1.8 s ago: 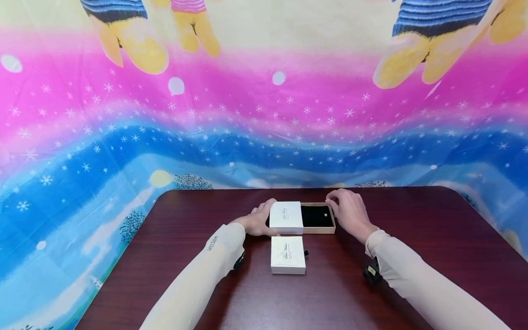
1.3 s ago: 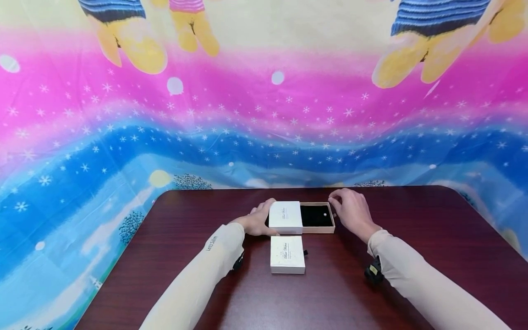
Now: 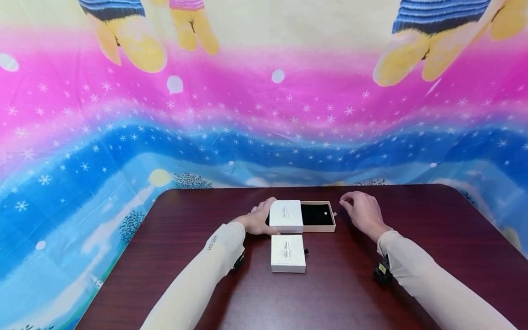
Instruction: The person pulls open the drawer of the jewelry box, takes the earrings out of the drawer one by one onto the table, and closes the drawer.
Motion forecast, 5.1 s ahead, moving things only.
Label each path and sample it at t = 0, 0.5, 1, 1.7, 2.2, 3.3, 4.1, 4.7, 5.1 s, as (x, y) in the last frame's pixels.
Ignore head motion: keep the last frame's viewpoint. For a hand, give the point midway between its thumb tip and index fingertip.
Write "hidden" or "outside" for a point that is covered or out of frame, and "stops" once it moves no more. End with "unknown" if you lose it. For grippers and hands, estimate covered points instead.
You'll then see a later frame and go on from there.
right hand: (345, 201) (349, 203) (352, 204) (353, 206) stops

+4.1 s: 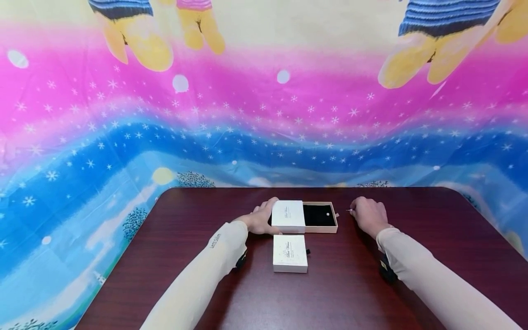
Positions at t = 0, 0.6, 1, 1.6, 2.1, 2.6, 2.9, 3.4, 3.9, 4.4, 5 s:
right hand: (355, 210) (355, 211) (355, 211) (355, 210) (355, 208) (354, 205) (350, 204) (349, 203) (343, 205) (337, 209) (332, 213)

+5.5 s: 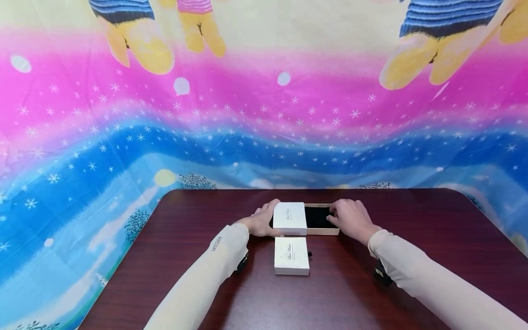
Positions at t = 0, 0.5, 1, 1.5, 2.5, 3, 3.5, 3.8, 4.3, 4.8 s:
right hand: (331, 216) (332, 217) (332, 218) (333, 217) (334, 213) (339, 211) (344, 212) (346, 212) (348, 212) (352, 211)

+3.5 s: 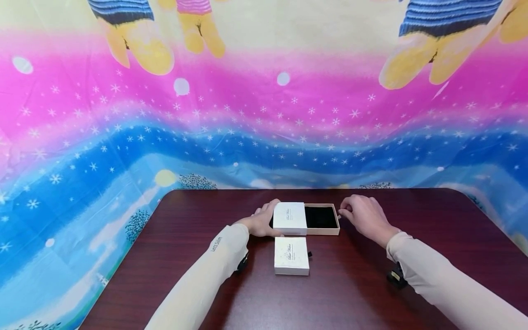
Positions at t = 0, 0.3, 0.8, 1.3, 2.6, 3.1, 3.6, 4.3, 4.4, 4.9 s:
right hand: (344, 212) (346, 212) (348, 212) (352, 211) (356, 212) (354, 214) (358, 216) stops

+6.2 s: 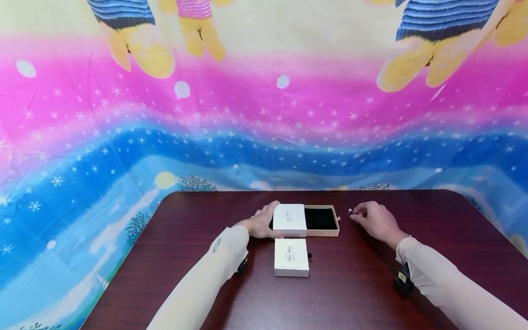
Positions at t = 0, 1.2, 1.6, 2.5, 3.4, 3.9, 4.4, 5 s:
right hand: (356, 216) (344, 216) (343, 218) (341, 221) (341, 219) (341, 220) (339, 221) (336, 221)

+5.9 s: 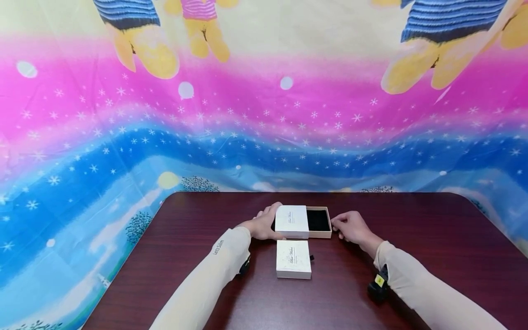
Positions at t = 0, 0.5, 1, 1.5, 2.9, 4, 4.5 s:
right hand: (335, 223) (333, 223) (331, 223) (330, 224) (323, 223) (320, 223) (317, 223)

